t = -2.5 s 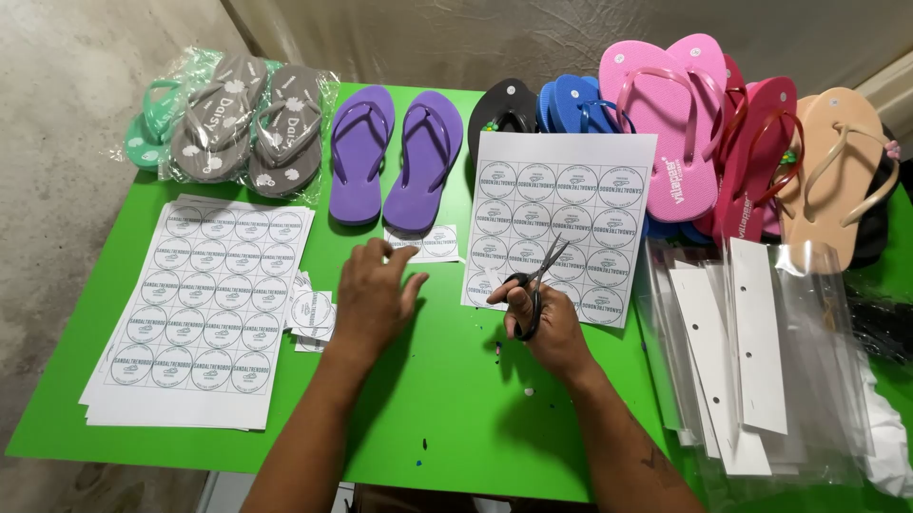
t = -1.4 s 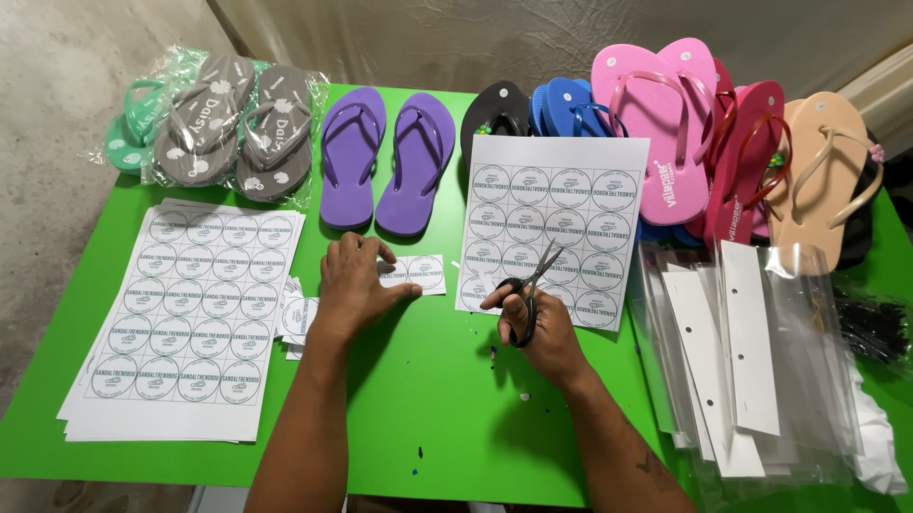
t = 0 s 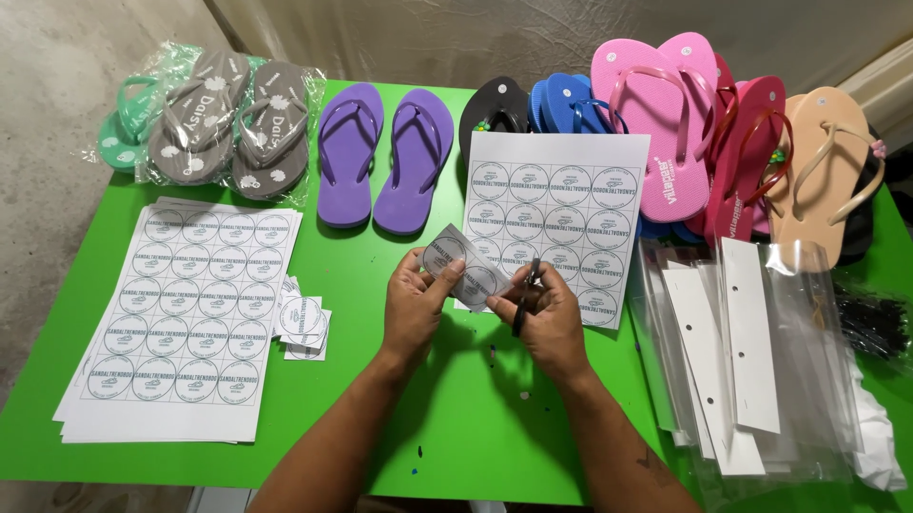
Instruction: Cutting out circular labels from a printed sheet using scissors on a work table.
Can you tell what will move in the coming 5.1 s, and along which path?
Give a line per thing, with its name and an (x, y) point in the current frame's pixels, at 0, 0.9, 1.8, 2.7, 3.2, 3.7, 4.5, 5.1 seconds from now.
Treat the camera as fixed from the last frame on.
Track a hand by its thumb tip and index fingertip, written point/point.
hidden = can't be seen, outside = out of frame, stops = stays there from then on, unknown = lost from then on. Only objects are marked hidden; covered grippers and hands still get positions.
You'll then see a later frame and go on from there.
black-handled scissors: (528, 291) (584, 274) (496, 329) (497, 327) (497, 325) (496, 323) stops
paper label with round logo: (447, 255) (466, 265) (437, 252) (468, 274) (469, 273) (464, 271) stops
paper label with round logo: (479, 284) (515, 271) (483, 238) (513, 269) (512, 268) (509, 266) (505, 262) (502, 260)
left hand: (464, 261)/(453, 253) (485, 273)/(486, 281) (440, 257)/(438, 269) (474, 272)/(470, 285) (474, 273)/(469, 286) (472, 270)/(466, 285) stops
right hand: (485, 298)/(509, 279) (535, 272)/(560, 260) (477, 338)/(480, 364) (467, 336)/(497, 367) (467, 334)/(489, 367) stops

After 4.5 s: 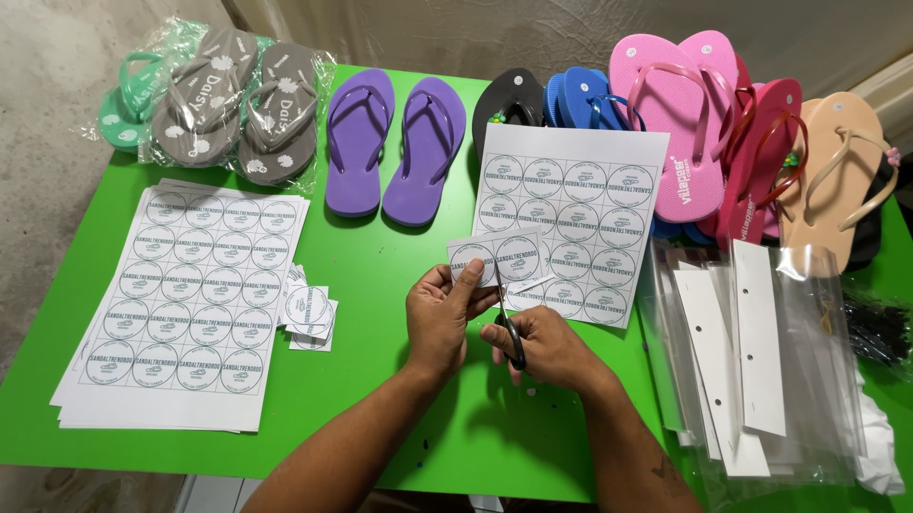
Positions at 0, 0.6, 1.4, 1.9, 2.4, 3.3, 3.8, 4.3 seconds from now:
paper label with round logo: (518, 256) (515, 255) (510, 255) (517, 258) (518, 259) (530, 273) stops
left hand: (482, 259)/(474, 275) (478, 259)/(471, 274) (481, 256)/(475, 267) (485, 259)/(479, 268) (487, 258)/(481, 268) (498, 268)/(494, 277) stops

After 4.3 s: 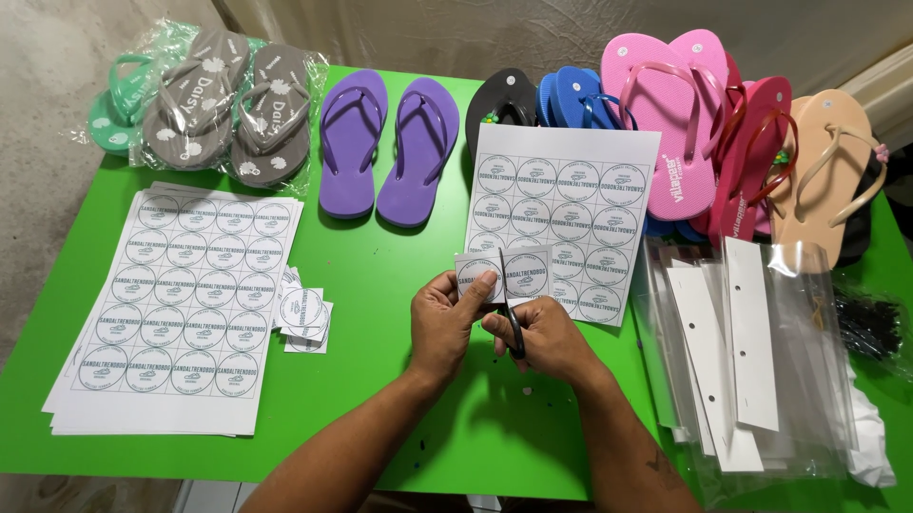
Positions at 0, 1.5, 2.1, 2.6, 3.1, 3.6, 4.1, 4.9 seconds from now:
black-handled scissors: (508, 306) (574, 273) (503, 321) (505, 318) stops
paper label with round logo: (479, 275) (488, 268) (469, 258) stops
paper label with round logo: (526, 272) (515, 295) stops
left hand: (497, 270)/(490, 278) (497, 276)/(489, 285) (472, 265)/(463, 279) stops
right hand: (481, 315)/(498, 353) (529, 275)/(537, 263) (486, 331)/(492, 360) (482, 328)/(496, 360) stops

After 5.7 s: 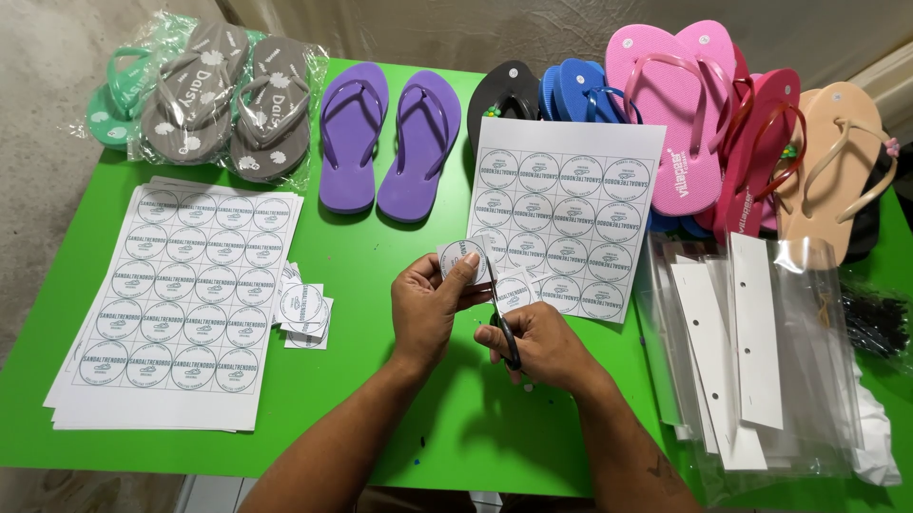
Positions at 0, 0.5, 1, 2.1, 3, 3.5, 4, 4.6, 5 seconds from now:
black-handled scissors: (498, 311) (499, 311) (501, 309) (503, 308) (509, 305) (508, 304) (507, 302) (505, 298) (509, 293)
paper label with round logo: (462, 262) (465, 264) (469, 265) (473, 268) (480, 272) (480, 272) (479, 271) (471, 269) (466, 269)
left hand: (475, 253)/(471, 263) (479, 254)/(473, 266) (484, 258)/(478, 270) (483, 261)/(479, 271) (491, 268)/(485, 277) (490, 268)/(485, 276) (492, 266)/(487, 272) (484, 260)/(478, 264) (481, 258)/(476, 265)
right hand: (471, 330)/(493, 365) (473, 329)/(495, 364) (475, 327)/(495, 361) (477, 323)/(497, 359) (482, 315)/(499, 351) (481, 315)/(500, 352) (481, 314)/(500, 351) (480, 304)/(492, 347) (496, 282)/(486, 334)

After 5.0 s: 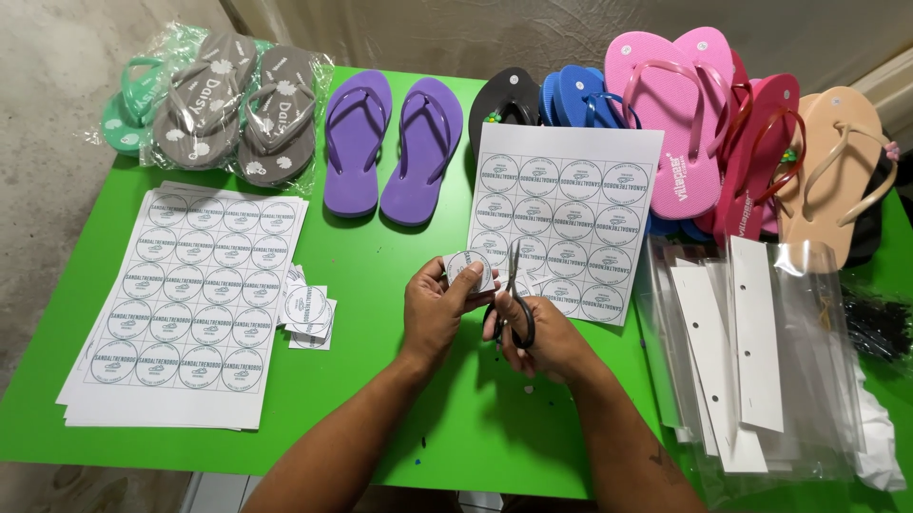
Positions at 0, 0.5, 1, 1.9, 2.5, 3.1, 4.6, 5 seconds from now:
black-handled scissors: (511, 295) (552, 273) (557, 273) (620, 263) (560, 275) (588, 268) (567, 276) (536, 281)
paper label with round logo: (468, 271) (436, 252) (326, 259) (313, 298) stops
paper label with round logo: (515, 293) (515, 293) (515, 293) (515, 293) (515, 293) (490, 260) (493, 256) (488, 228)
left hand: (483, 261)/(478, 268) (443, 243)/(435, 244) (319, 255)/(328, 246) (481, 305)/(457, 309) (500, 320)/(470, 325) (487, 271)/(476, 268) (503, 259)/(495, 268) (499, 232)/(483, 244)
right hand: (498, 285)/(489, 336) (556, 262)/(504, 295) (562, 261)/(510, 291) (623, 247)/(570, 249) (521, 290)/(559, 254) (542, 262)/(579, 238) (525, 272)/(554, 247) (505, 294)/(508, 290)

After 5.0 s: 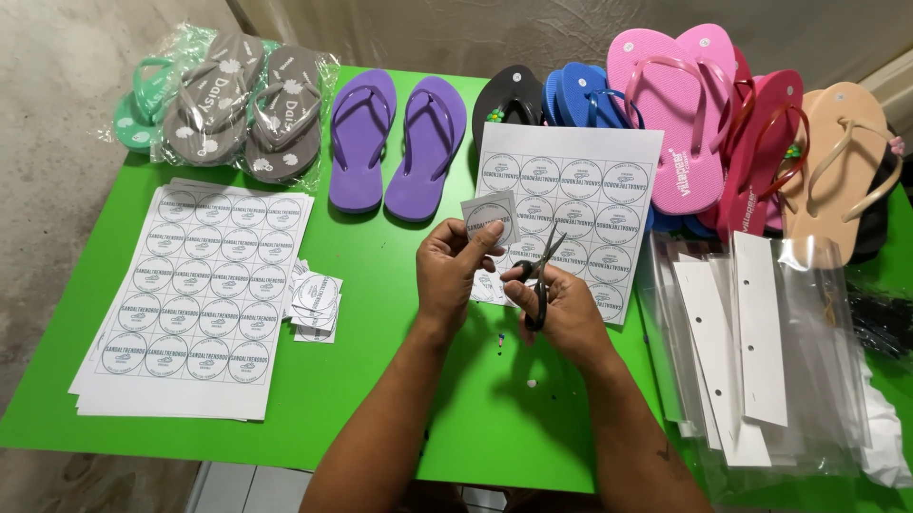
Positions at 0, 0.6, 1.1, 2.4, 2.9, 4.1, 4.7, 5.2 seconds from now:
black-handled scissors: (538, 274) (525, 289) (522, 301) (524, 299) stops
paper label with round logo: (489, 221) (480, 229) (495, 238) (498, 240) (497, 239) (493, 236) (489, 241) (496, 247)
left hand: (501, 224)/(485, 237) (485, 235)/(471, 249) (506, 240)/(489, 254) (510, 243)/(486, 261) (509, 239)/(489, 257) (507, 240)/(489, 252) (499, 235)/(493, 246) (510, 240)/(503, 250)
right hand: (506, 286)/(509, 283) (503, 296)/(508, 326) (496, 307)/(498, 323) (500, 303)/(507, 330) (496, 305)/(509, 335) stops

